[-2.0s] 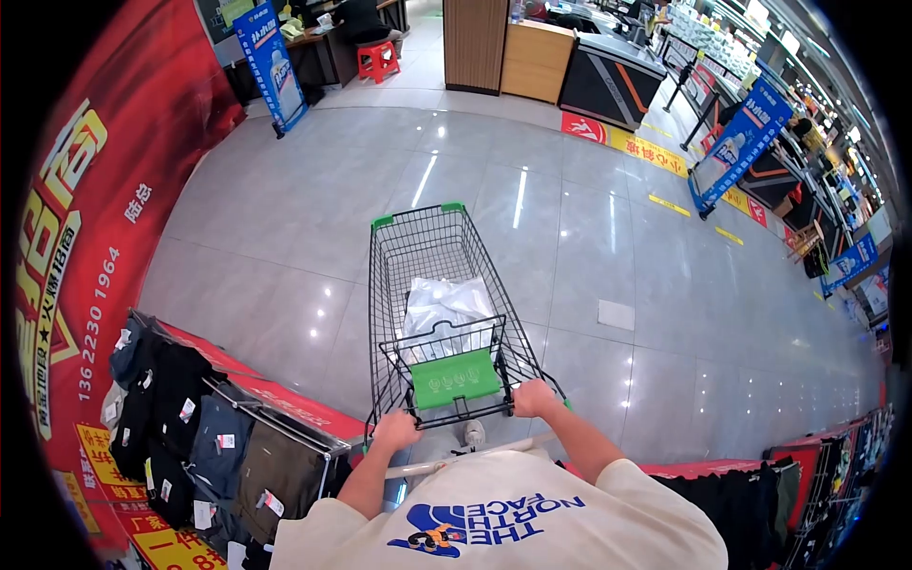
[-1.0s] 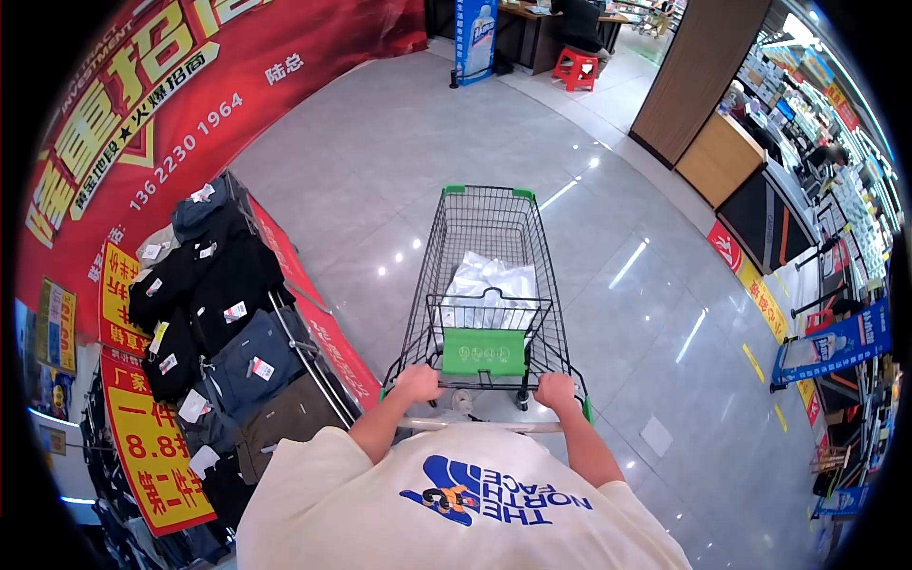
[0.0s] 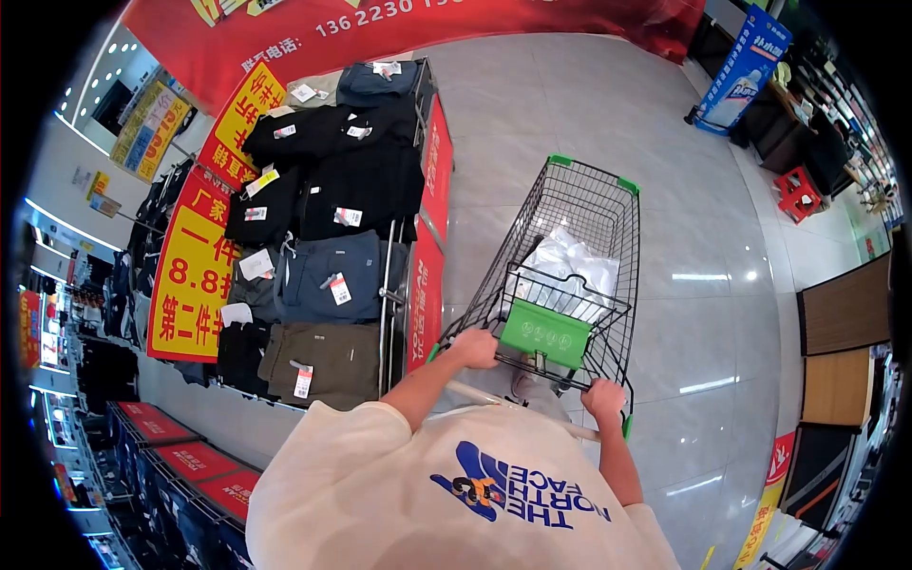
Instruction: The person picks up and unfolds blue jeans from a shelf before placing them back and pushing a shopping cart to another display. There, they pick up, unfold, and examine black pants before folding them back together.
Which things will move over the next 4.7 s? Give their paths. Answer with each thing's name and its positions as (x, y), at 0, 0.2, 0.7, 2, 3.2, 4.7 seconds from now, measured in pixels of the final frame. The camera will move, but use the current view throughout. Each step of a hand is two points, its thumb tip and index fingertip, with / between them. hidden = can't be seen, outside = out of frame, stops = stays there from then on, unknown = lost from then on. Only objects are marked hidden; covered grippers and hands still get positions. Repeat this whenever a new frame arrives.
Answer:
black wire shopping cart with green trim: (561, 282) (570, 254) (573, 212) (526, 95) (517, 30) (449, 17)
left hand: (494, 362)/(482, 355) (502, 345)/(489, 339) (510, 318)/(495, 312) (495, 181)/(486, 180) (499, 99)/(495, 96) (412, 63)/(409, 57)
right hand: (590, 391)/(594, 391) (600, 366)/(604, 365) (606, 329)/(612, 328) (580, 209)/(585, 211) (568, 105)/(574, 107) (471, 70)/(473, 66)

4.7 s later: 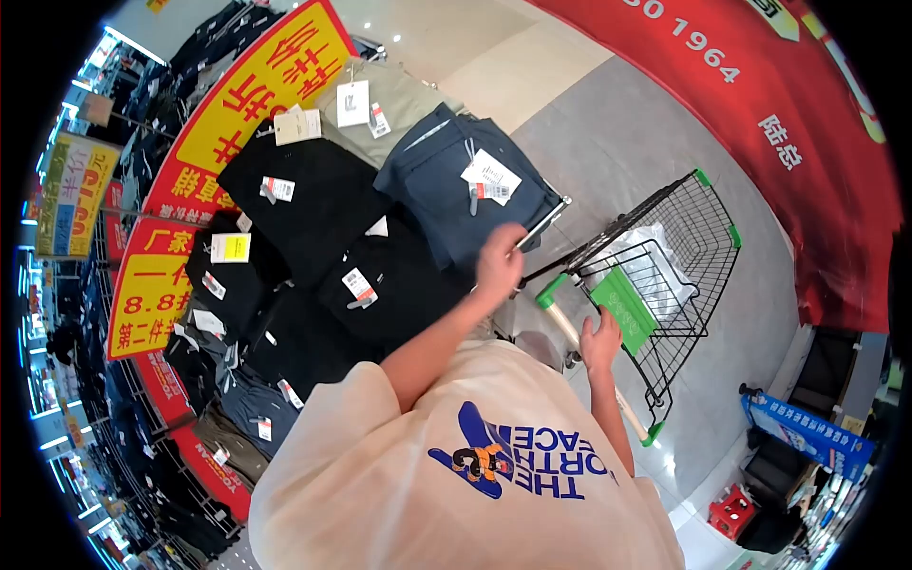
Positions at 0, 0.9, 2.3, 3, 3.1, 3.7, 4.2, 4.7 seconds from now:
black wire shopping cart with green trim: (644, 289) (620, 269) (624, 231) stops
blue jeans: (470, 190) (472, 190) (503, 226) (448, 195) (441, 202) (449, 235) (440, 226) (456, 229)
left hand: (515, 250)/(522, 233) (424, 158)/(419, 154) (469, 229)/(466, 202) (248, 168)/(257, 159) (232, 178)/(239, 168) (271, 205)/(282, 205) (238, 166)/(243, 167) (278, 184)/(279, 192)
right hand: (590, 319)/(602, 306) (585, 326)/(595, 309) (576, 293)/(572, 281) (650, 264)/(645, 247) (671, 266)/(664, 247) (628, 270)/(620, 258) (649, 273)/(642, 255) (628, 273)/(622, 268)

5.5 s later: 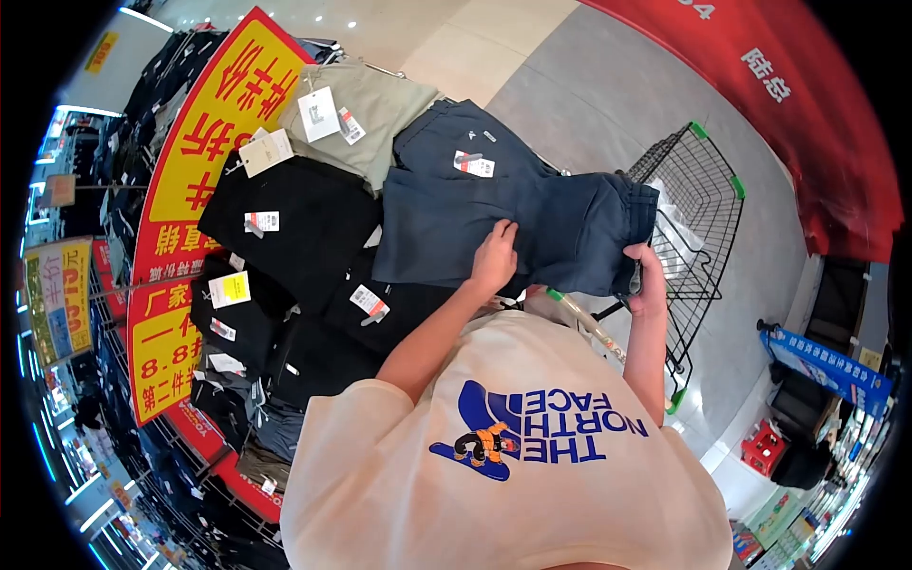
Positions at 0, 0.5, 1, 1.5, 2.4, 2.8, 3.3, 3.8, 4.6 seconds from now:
black wire shopping cart with green trim: (670, 249) (670, 249) (670, 249) (670, 249) (670, 249) (670, 249) (658, 250) (672, 253) (742, 226)
blue jeans: (513, 231) (447, 231) (450, 236) (438, 235) (450, 177) (463, 186) stops
left hand: (510, 250)/(515, 224) (520, 277)/(523, 257) (496, 279)/(501, 260) (436, 283)/(459, 273) (434, 218)/(417, 203) (450, 247)/(429, 234) (563, 271)/(574, 249) (567, 282)/(583, 251) (593, 255)/(610, 229)
right hand: (628, 250)/(619, 235) (441, 230)/(454, 209) (510, 213)/(509, 219) (482, 216)/(484, 212) (510, 190)/(508, 184) (558, 225)/(554, 214) (583, 251)/(590, 243) (573, 271)/(579, 252) (596, 269)/(599, 231)

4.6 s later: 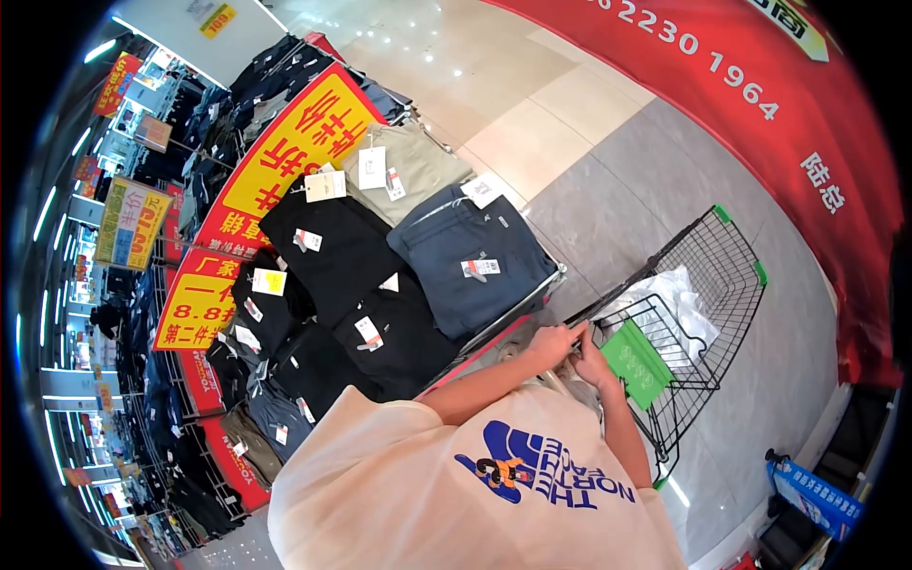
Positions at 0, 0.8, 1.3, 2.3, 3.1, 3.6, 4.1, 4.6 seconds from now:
black wire shopping cart with green trim: (663, 328) (682, 285) (672, 252) (649, 153) (619, 126) (589, 101) (555, 68) (544, 52)
left hand: (566, 343)/(588, 322) (595, 343)/(607, 315) (590, 327)/(597, 296) (601, 233)/(599, 207) (579, 201)/(574, 176) (553, 171)/(545, 148) (524, 128)/(518, 112) (526, 111)/(518, 98)
right hand: (570, 357)/(584, 323) (661, 360)/(671, 342) (658, 330)/(661, 318) (669, 234)/(667, 233) (648, 205)/(650, 207) (623, 169)/(625, 171) (597, 119)/(597, 125) (591, 92)/(590, 99)

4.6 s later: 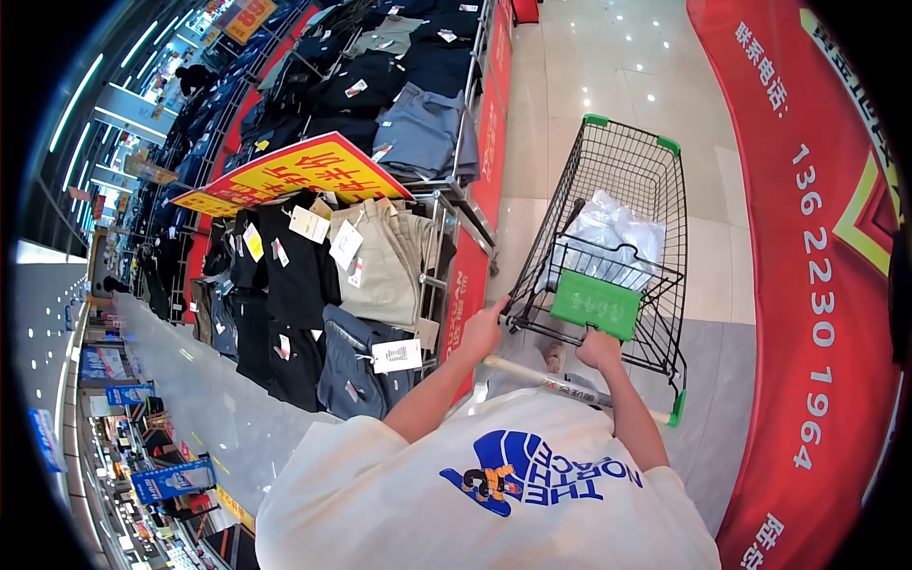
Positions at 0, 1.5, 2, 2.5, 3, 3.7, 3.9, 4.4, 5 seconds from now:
black wire shopping cart with green trim: (610, 259) (587, 132) (579, 107) (565, 87) (564, 56) (564, 34) (564, 29) (560, 14) (554, 8)
left hand: (492, 324)/(507, 298) (497, 178)/(507, 159) (494, 157)/(504, 137) (490, 131)/(497, 112) (495, 88)/(502, 76) (503, 63)/(509, 53) (502, 53)/(509, 44) (502, 33)/(508, 26) (502, 24)/(509, 17)
right hand: (585, 351)/(584, 348) (581, 207)/(581, 209) (578, 172)/(577, 173) (566, 145)/(568, 148) (566, 103)/(567, 107) (569, 71)/(571, 75) (567, 64)/(569, 68) (561, 43)/(563, 48) (556, 37)/(558, 41)

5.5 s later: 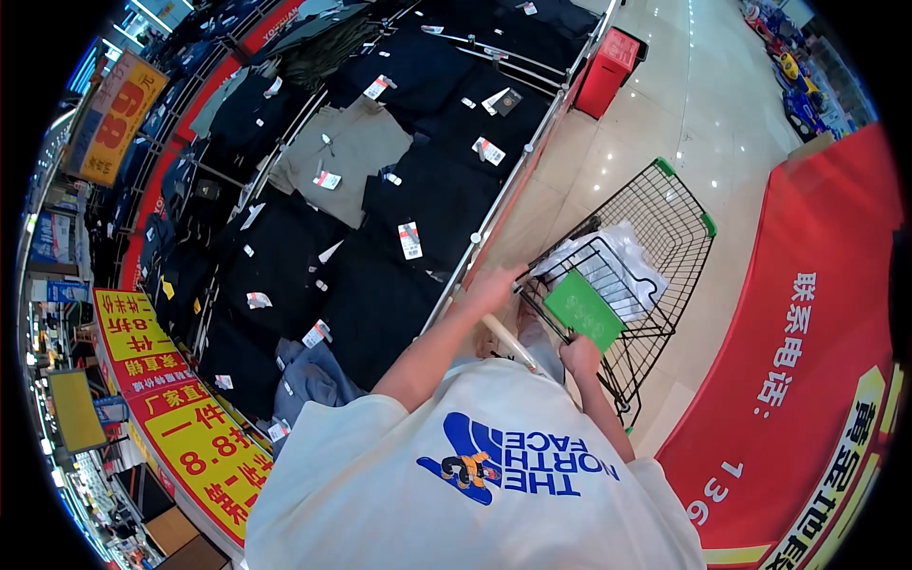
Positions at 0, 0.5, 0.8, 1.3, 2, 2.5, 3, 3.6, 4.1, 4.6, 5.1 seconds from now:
black wire shopping cart with green trim: (607, 281) (643, 174) (648, 119) (654, 79) (595, 67) (515, 78) (493, 80) stops
black pants: (428, 211) (428, 211) (428, 211) (428, 211) (428, 211) (429, 211) (430, 208) (469, 196) (509, 222) (510, 229) (514, 213)
left hand: (505, 283)/(527, 265) (526, 247)/(545, 223) (542, 217)/(557, 195) (557, 191)/(567, 171) (476, 187)/(471, 177) (402, 204)/(371, 217) (393, 196)/(392, 198) (499, 169)/(491, 162) (463, 202)/(454, 190) (459, 225)/(453, 203) (464, 226)/(455, 216)
right hand: (566, 343)/(569, 341) (593, 301)/(595, 299) (608, 269)/(609, 267) (622, 237)/(623, 237) (613, 239)/(614, 238) (594, 231)/(598, 235) (601, 246)/(593, 219) (524, 139)/(513, 152) (541, 183)/(544, 180) unknown

